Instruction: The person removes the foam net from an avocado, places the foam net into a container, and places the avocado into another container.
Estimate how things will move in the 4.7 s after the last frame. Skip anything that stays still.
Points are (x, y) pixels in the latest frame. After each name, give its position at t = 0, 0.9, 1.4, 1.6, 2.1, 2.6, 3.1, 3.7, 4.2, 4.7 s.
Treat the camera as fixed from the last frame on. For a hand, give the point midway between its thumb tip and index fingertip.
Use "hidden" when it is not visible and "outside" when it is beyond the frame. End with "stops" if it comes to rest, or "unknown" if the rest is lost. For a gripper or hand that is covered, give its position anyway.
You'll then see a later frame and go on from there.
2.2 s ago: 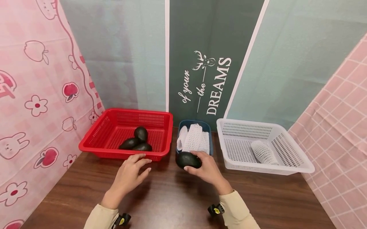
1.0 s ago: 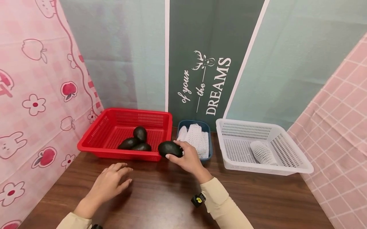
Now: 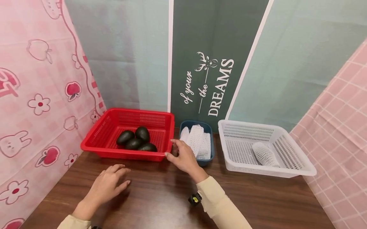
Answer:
left hand: (132, 178) (154, 165) (161, 162) (164, 162) (174, 163) (181, 162) (186, 162) (193, 166) (197, 168) (200, 172)
right hand: (172, 149) (195, 158) (207, 157) (212, 156) (228, 154) (239, 152) (248, 152) (260, 151) (270, 150) (271, 152)

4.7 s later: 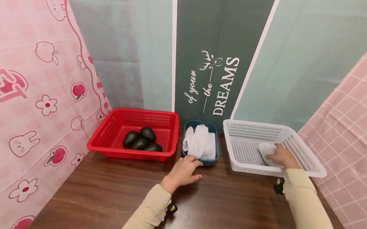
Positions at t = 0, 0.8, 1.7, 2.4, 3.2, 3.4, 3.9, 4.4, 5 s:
dark green avocado: (270, 155) (270, 153) (270, 144) (264, 144) (253, 145) (250, 144) (242, 145) (230, 150) (213, 163)
white foam net: (268, 152) (267, 151) (267, 141) (262, 142) (252, 143) (248, 142) (240, 143) (228, 148) (211, 162)
left hand: (205, 172) (206, 177) (201, 170) (197, 170) (187, 172) (186, 172) (182, 173) (175, 174) (166, 176)
right hand: (278, 152) (277, 157) (276, 145) (271, 146) (261, 147) (258, 147) (249, 148) (236, 152) (219, 165)

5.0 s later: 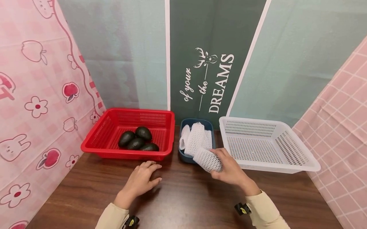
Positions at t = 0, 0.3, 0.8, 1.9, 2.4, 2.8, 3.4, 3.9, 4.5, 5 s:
dark green avocado: (209, 161) (204, 166) (195, 171) (194, 173) (195, 174) (196, 173) (196, 174) (195, 175) (191, 176) (190, 176)
white foam net: (208, 160) (202, 166) (193, 171) (193, 173) (195, 174) (195, 173) (196, 174) (197, 175) stops
left hand: (163, 176) (160, 177) (156, 177) (160, 174) (175, 176) (178, 174) (184, 171) (187, 175) (187, 179) (187, 178)
right hand: (215, 162) (210, 168) (200, 173) (201, 173) (207, 175) (211, 176) (212, 177) (211, 178) (211, 179) (214, 180)

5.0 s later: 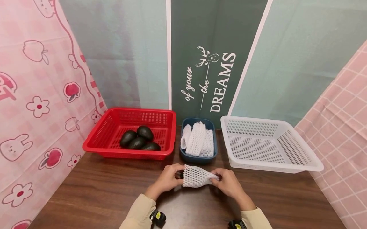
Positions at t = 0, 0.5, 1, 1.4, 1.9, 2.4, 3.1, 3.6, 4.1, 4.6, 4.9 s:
dark green avocado: (192, 176) (186, 177) (185, 178) (183, 177) (185, 178) (182, 178) (167, 176) (162, 172) (153, 169) (145, 169) (143, 169)
white foam net: (199, 177) (200, 178) (200, 179) (200, 178) (196, 179) (198, 178) (208, 179) (213, 165) (212, 147) (211, 138) (211, 139)
left hand: (189, 178) (185, 179) (184, 180) (187, 179) (191, 180) (188, 180) (172, 178) (167, 175) (158, 171) (149, 171) (148, 172)
right hand: (216, 180) (218, 181) (218, 182) (212, 180) (209, 182) (212, 181) (221, 180) (226, 167) (226, 147) (225, 140) (225, 140)

